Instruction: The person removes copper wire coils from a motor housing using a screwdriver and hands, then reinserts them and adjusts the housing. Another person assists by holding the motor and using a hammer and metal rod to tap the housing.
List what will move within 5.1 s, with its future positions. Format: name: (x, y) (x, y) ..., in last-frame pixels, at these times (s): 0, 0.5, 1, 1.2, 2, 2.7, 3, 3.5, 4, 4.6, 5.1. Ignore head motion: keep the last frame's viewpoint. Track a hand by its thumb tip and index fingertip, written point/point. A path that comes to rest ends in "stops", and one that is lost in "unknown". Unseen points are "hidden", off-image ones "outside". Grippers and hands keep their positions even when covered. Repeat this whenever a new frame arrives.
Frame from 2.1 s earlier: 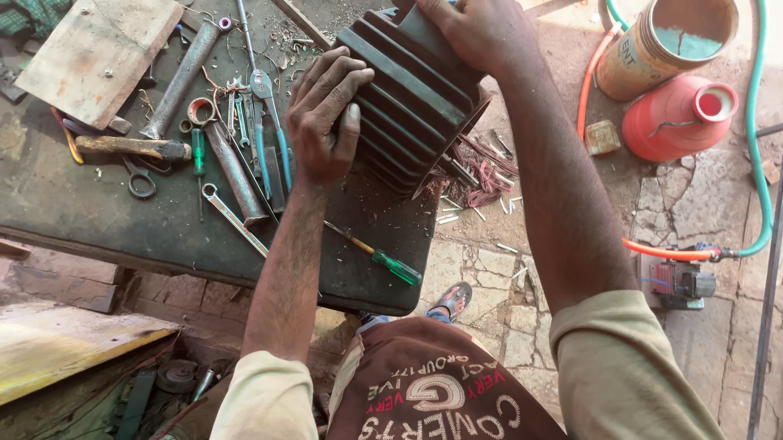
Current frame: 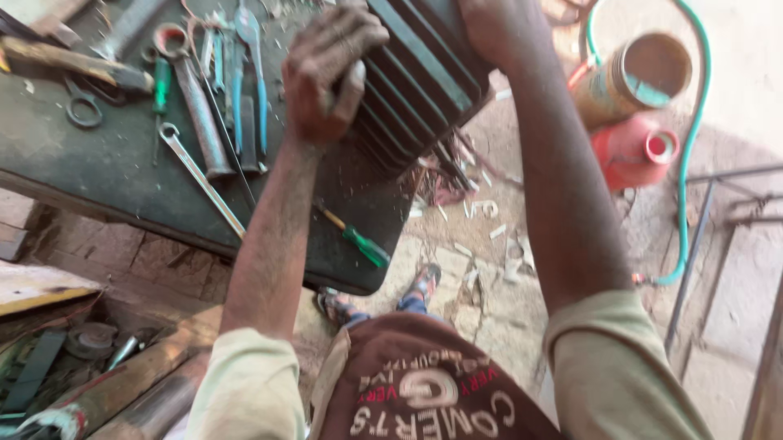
black finned motor housing: (414, 71) (406, 70) (396, 54) (399, 56) (415, 51) (420, 57) stops
left hand: (358, 59)/(382, 32) (407, 34)/outside (483, 115)/(454, 34) (475, 109)/(447, 36) (478, 109)/(457, 35) (481, 111)/(466, 43) (474, 106)/(464, 42) stops

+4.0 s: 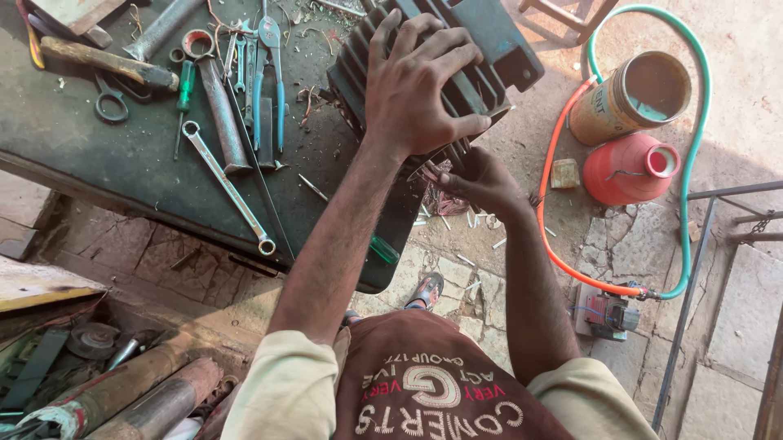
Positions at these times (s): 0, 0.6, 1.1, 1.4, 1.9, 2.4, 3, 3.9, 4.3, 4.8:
left hand: (480, 118)/(471, 56) (478, 121)/(472, 55) (476, 121)/(470, 56) (478, 125)/(471, 59) (477, 122)/(469, 59) (478, 123)/(470, 58) (474, 123)/(472, 58) (468, 128)/(468, 58) (476, 123)/(468, 54) (456, 133)/(450, 62)
right hand: (440, 182)/(455, 167) (440, 190)/(465, 168) (440, 189)/(468, 167) (444, 192)/(466, 170) (443, 191)/(466, 167) (449, 191)/(464, 166) (458, 195)/(464, 169) (432, 187)/(446, 164) (445, 181)/(457, 159) (436, 184)/(449, 166)

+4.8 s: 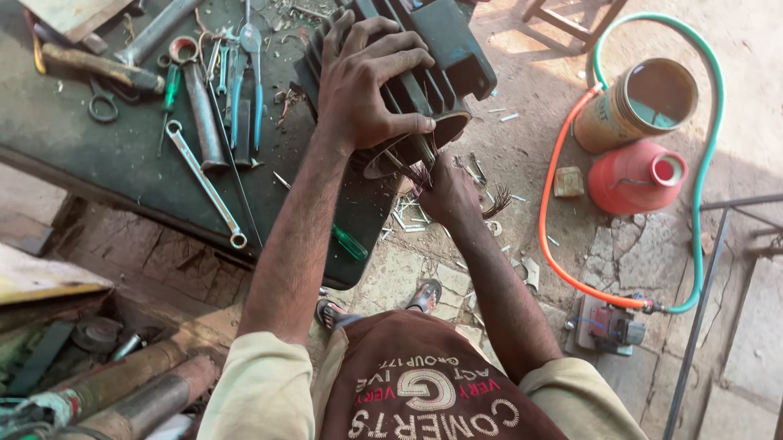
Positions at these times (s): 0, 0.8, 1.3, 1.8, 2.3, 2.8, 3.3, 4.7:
copper wire coil bundle: (418, 175) (417, 180) (416, 182) (419, 185) (408, 191) (406, 181) (400, 189) (388, 225)
copper wire coil bundle: hidden hidden (469, 203) (469, 203) (469, 203) (469, 203) (469, 203) (450, 198)
left hand: (431, 134)/(423, 67) (395, 207)/(390, 194) (426, 205)/(426, 199) (434, 183)/(396, 176) (420, 194)/(413, 185) (433, 191)/(401, 185) (420, 200)/(413, 199) (406, 246)/(401, 220)
right hand: (423, 186)/(436, 169) (423, 203)/(448, 161) (539, 241)/(543, 236) (460, 226)/(456, 221) (446, 219)/(446, 209) (440, 222)/(448, 208) (440, 217)/(438, 212) (446, 223)/(441, 220)

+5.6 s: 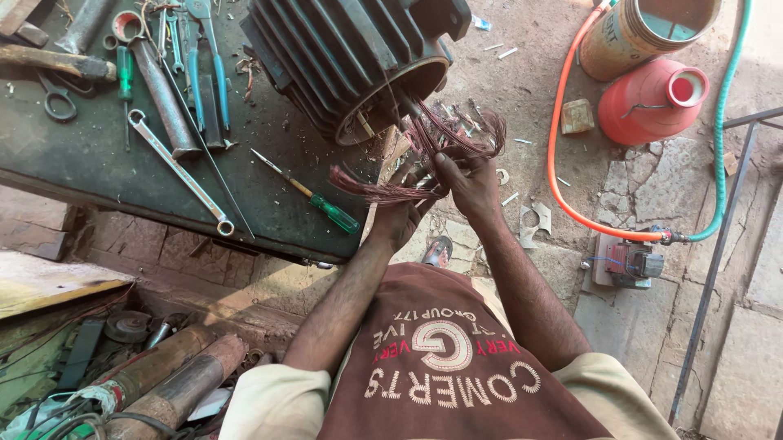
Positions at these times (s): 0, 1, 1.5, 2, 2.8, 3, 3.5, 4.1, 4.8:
copper wire coil bundle: (391, 192) (397, 195) (399, 194) (399, 194) (390, 200) (389, 202) (416, 244) (355, 311) (347, 314)
copper wire coil bundle: (471, 149) (477, 128) (479, 119) (480, 124) (481, 119) (484, 110) (491, 126) (478, 177) (478, 177)
left hand: (415, 177)/(418, 156) (427, 169)/(429, 155) (411, 171)/(417, 155) (426, 170)/(437, 148) (401, 157)/(415, 165) (402, 158)/(413, 170) (426, 225)/(432, 239) (360, 307)/(368, 314) (358, 291)/(371, 295)
right hand: (442, 158)/(439, 158) (456, 145)/(454, 150) (463, 135)/(457, 142) (454, 146)/(455, 153) (470, 125)/(466, 122) (479, 114)/(476, 111) (475, 121)/(463, 114) (451, 229)/(445, 222) (382, 331)/(384, 321)

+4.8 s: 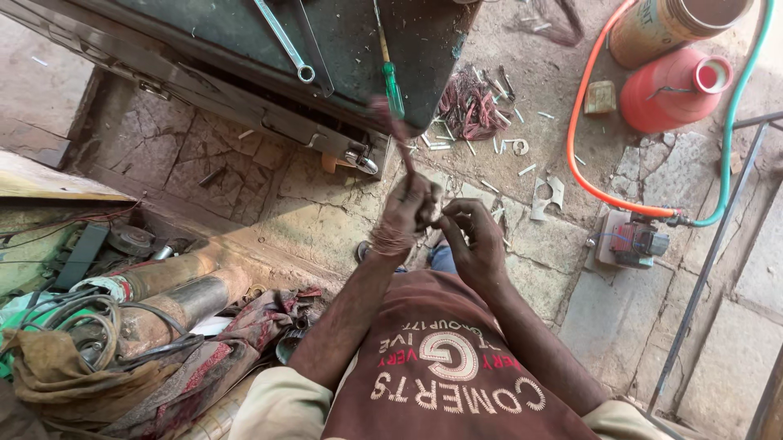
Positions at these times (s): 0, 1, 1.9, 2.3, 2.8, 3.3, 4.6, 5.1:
copper wire coil bundle: (406, 202) (477, 193) (464, 172) (451, 165) (457, 180) (463, 176) (461, 178) (454, 189)
left hand: (421, 178)/(429, 190) (461, 153)/(470, 164) (463, 162)/(450, 157) (446, 189)/(429, 166) (461, 214)/(447, 188) (449, 185)/(451, 176) (461, 194)/(450, 186) (457, 188)/(453, 194)
right hand: (442, 219)/(446, 208) (512, 186)/(480, 160) (502, 177)/(495, 172) (482, 188)/(479, 188) (456, 141)/(455, 133) (453, 135)/(457, 120) (475, 167)/(466, 151) (464, 178)/(459, 174)

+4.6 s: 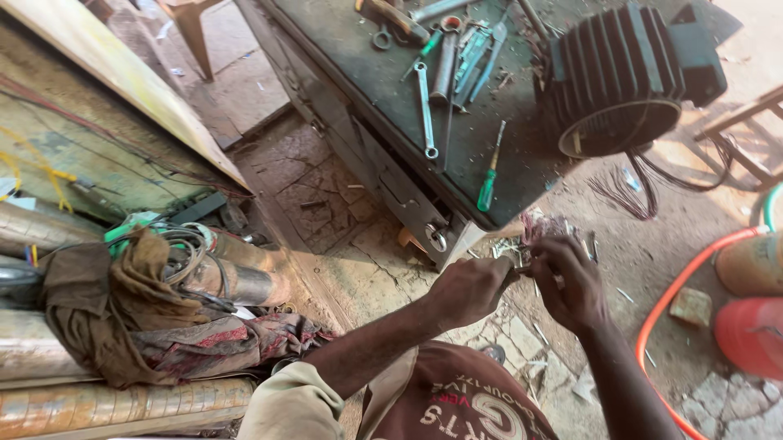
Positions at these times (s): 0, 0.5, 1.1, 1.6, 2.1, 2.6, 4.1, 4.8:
copper wire coil bundle: (520, 266) (510, 278) (517, 280) (519, 282) (514, 276) (515, 281) (479, 250) (607, 231)
left hand: (514, 281)/(507, 273) (513, 276)/(506, 283) (512, 293)/(507, 279) (514, 293)/(505, 285) (515, 274)/(513, 283) (511, 299)/(520, 290) (481, 209)/(486, 206) (512, 259)/(536, 257)
right hand: (536, 261)/(534, 245) (522, 274)/(518, 271) (529, 266)/(525, 254) (531, 281)/(524, 262) (528, 281)/(520, 279) (506, 278)/(502, 276) (595, 291)/(596, 274) (522, 263)/(555, 233)

